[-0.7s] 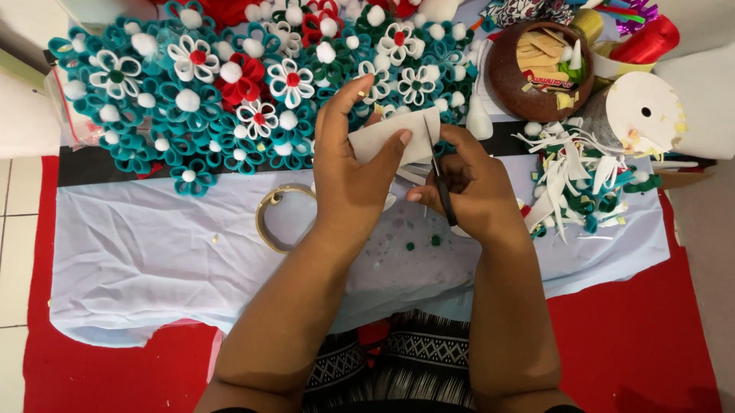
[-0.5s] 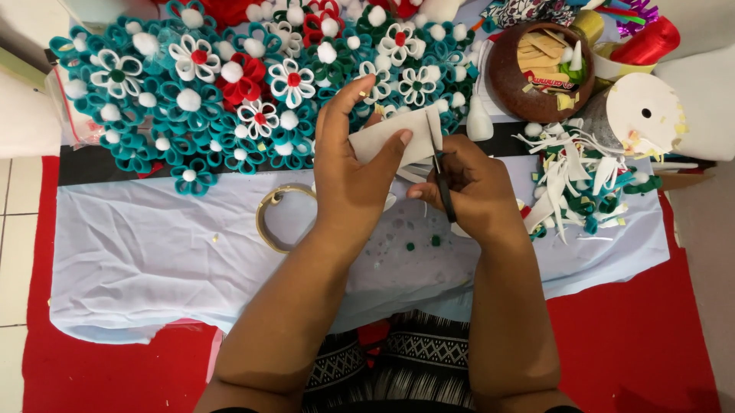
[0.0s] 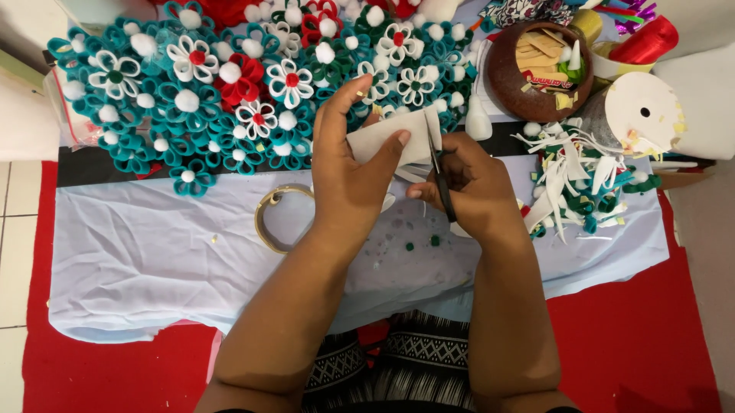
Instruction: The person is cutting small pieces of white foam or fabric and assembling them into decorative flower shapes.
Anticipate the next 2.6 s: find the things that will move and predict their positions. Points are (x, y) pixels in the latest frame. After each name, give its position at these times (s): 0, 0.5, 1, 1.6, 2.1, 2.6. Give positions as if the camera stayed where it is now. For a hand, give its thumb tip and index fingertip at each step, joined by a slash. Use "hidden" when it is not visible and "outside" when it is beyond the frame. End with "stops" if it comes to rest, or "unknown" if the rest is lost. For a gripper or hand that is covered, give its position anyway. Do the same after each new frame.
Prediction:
black-handled scissors: (440, 178) (442, 175) (457, 196) (435, 188) (431, 183) (430, 181)
left hand: (400, 132)/(369, 80) (404, 135)/(379, 83) (385, 128)/(363, 80) stops
right hand: (408, 190)/(425, 152) (410, 186)/(423, 158) (427, 214)/(428, 175) (403, 202)/(419, 185) stops

